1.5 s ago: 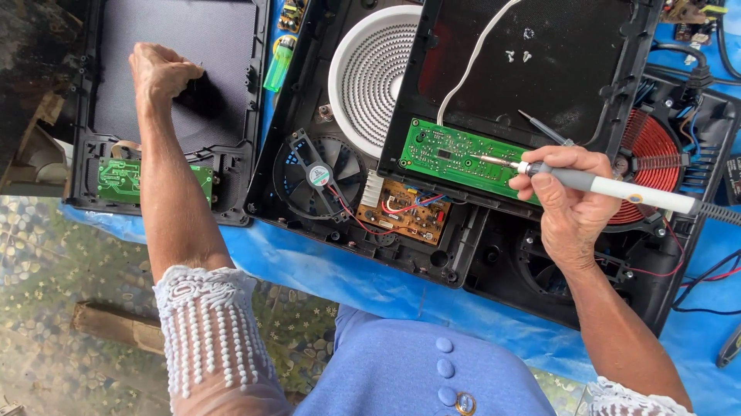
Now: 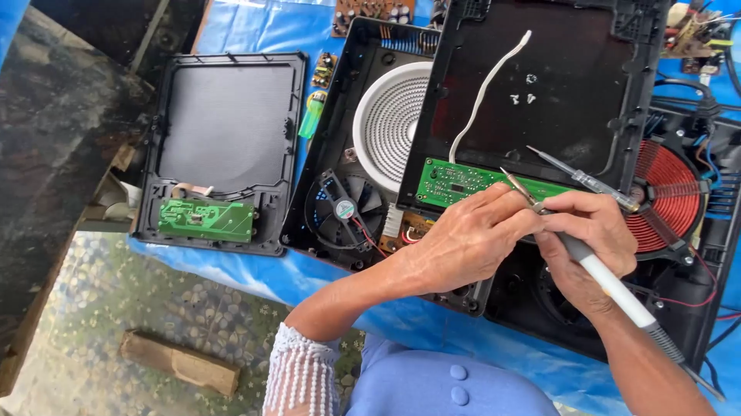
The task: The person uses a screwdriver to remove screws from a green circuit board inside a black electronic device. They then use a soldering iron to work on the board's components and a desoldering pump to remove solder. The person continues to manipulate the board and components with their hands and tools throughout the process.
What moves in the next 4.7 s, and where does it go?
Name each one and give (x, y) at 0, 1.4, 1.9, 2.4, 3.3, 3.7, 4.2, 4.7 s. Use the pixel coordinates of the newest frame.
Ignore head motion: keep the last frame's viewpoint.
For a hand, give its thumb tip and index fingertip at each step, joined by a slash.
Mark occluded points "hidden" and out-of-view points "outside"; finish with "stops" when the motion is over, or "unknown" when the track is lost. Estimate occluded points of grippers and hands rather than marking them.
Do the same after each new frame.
white and grey soldering iron: (582, 257) (581, 267) (629, 230) (607, 230) (594, 235) (590, 233) (588, 235) (582, 237)
left hand: (515, 217)/(533, 224) (494, 218)/(498, 223) (478, 187)/(484, 187) (491, 192)/(490, 193) (486, 187)/(484, 190) (485, 188)/(482, 191) (482, 190)/(481, 193) (481, 193)/(480, 198)
right hand: (542, 227)/(540, 219) (535, 222)/(539, 224) (560, 200)/(579, 188) (552, 202)/(568, 193) (541, 208)/(553, 199) (537, 206)/(548, 198) (535, 207)/(547, 200) (527, 213)/(540, 204)

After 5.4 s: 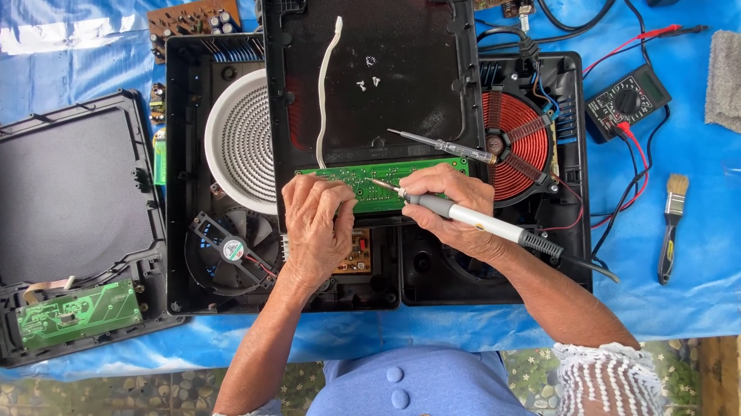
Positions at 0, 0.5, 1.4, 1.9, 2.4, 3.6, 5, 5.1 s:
left hand: (352, 196)/(352, 199) (350, 197)/(351, 202) (337, 198)/(339, 204) (336, 198)/(338, 206) (333, 198)/(335, 206) (335, 196)/(338, 202) (356, 201)/(352, 204) (355, 200)/(351, 203)
right hand: (399, 204)/(408, 192) (398, 207)/(405, 193) (392, 216)/(394, 199) (391, 219)/(391, 202) (391, 222)/(388, 202) (390, 221)/(387, 201) (412, 197)/(416, 191) (411, 197)/(415, 192)

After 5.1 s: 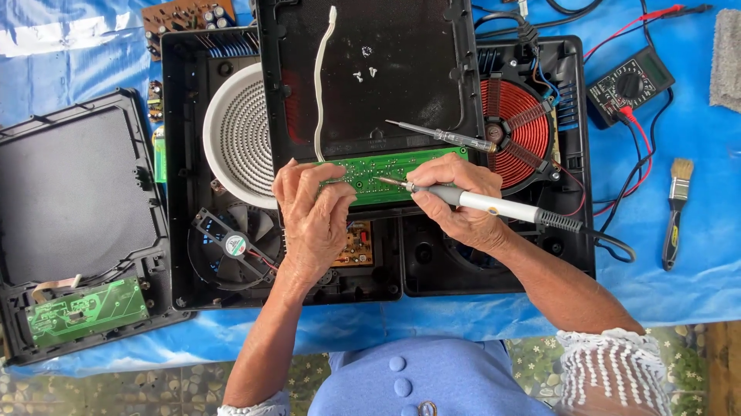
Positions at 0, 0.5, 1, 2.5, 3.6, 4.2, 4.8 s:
white and grey soldering iron: (463, 199) (461, 200) (461, 201) (461, 205) (455, 205) (447, 206) (441, 209)
left hand: (354, 192)/(350, 196) (351, 192)/(347, 197) (350, 193)/(346, 198) (348, 197)/(344, 206) (337, 198)/(333, 209) (335, 198)/(331, 207) (330, 200)/(326, 210)
right hand: (410, 188)/(414, 183) (406, 192)/(412, 187) (408, 193)/(413, 187) (407, 200)/(410, 194) (400, 203)/(405, 195) (393, 207)/(398, 196) (389, 213)/(393, 197)

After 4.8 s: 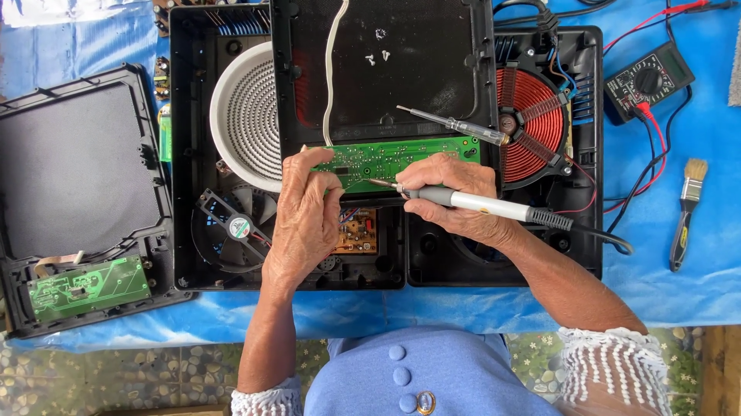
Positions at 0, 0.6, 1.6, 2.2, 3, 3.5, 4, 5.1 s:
white and grey soldering iron: (453, 199) (450, 200) (441, 204) (451, 199) (442, 202) (449, 204) (677, 208) (669, 182)
left hand: (339, 186)/(335, 196) (331, 188)/(331, 198) (329, 192)/(328, 202) (333, 188)/(332, 199) (335, 185)/(332, 196) (338, 184)/(334, 192) (350, 184)/(351, 190) (385, 190)/(377, 189)
right hand: (399, 201)/(404, 185) (398, 204)/(402, 186) (389, 212)/(392, 190) (397, 201)/(401, 182) (391, 205)/(394, 187) (396, 206)/(399, 187) (594, 181)/(616, 155) (631, 196)/(631, 177)

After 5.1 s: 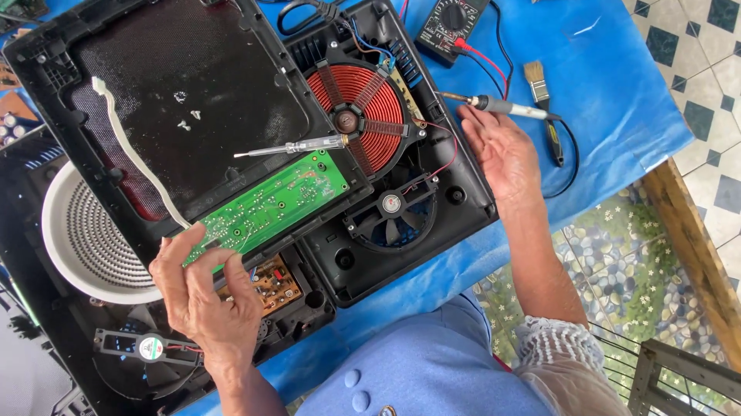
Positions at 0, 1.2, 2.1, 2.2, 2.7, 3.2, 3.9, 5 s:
left hand: (232, 254)/(231, 254) (209, 215)/(230, 216) (216, 218)/(234, 223) (215, 220)/(235, 225) (215, 222)/(229, 225) (210, 227)/(226, 229) (295, 294)/(303, 293) (314, 291)/(319, 294)
right hand: (484, 125)/(477, 108) (468, 128)/(461, 115) (477, 129)/(467, 111) (477, 129)/(467, 112) (478, 129)/(467, 111) (470, 130)/(463, 111) (299, 298)/(298, 287) (321, 281)/(339, 286)

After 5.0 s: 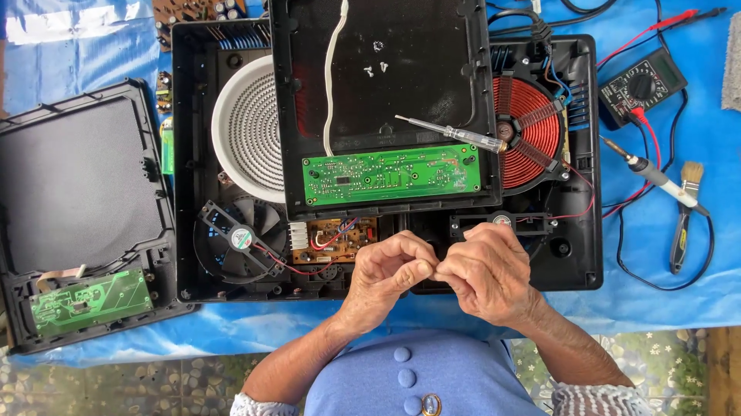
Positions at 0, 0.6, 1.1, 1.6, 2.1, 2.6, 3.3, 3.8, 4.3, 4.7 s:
clear-handled tester screwdriver: (453, 132) (453, 132) (453, 132) (448, 132) (459, 124) (437, 94) (411, 158) (431, 142) (430, 152) (451, 135)
thin piece of solder wire: (435, 272) (421, 282) (313, 223) (327, 210) (323, 209) (330, 233) (340, 238) (314, 238) (333, 210) (338, 214)
left hand: (432, 263)/(436, 268) (413, 269)/(410, 283) (296, 229)/(300, 232) (312, 212)/(319, 216) (309, 214)/(317, 220) (307, 240)/(317, 243) (315, 246)/(324, 252) (293, 242)/(306, 250) (319, 221)/(325, 224) (319, 226)/(325, 229)
right hand: (438, 258)/(445, 271) (438, 262)/(440, 271) (503, 169)/(513, 156) (481, 151)/(494, 126) (494, 117)/(498, 113) (407, 100)/(410, 113) (347, 221)/(354, 222) (368, 207)/(366, 210) (437, 179)/(431, 158) (432, 143)/(432, 127)

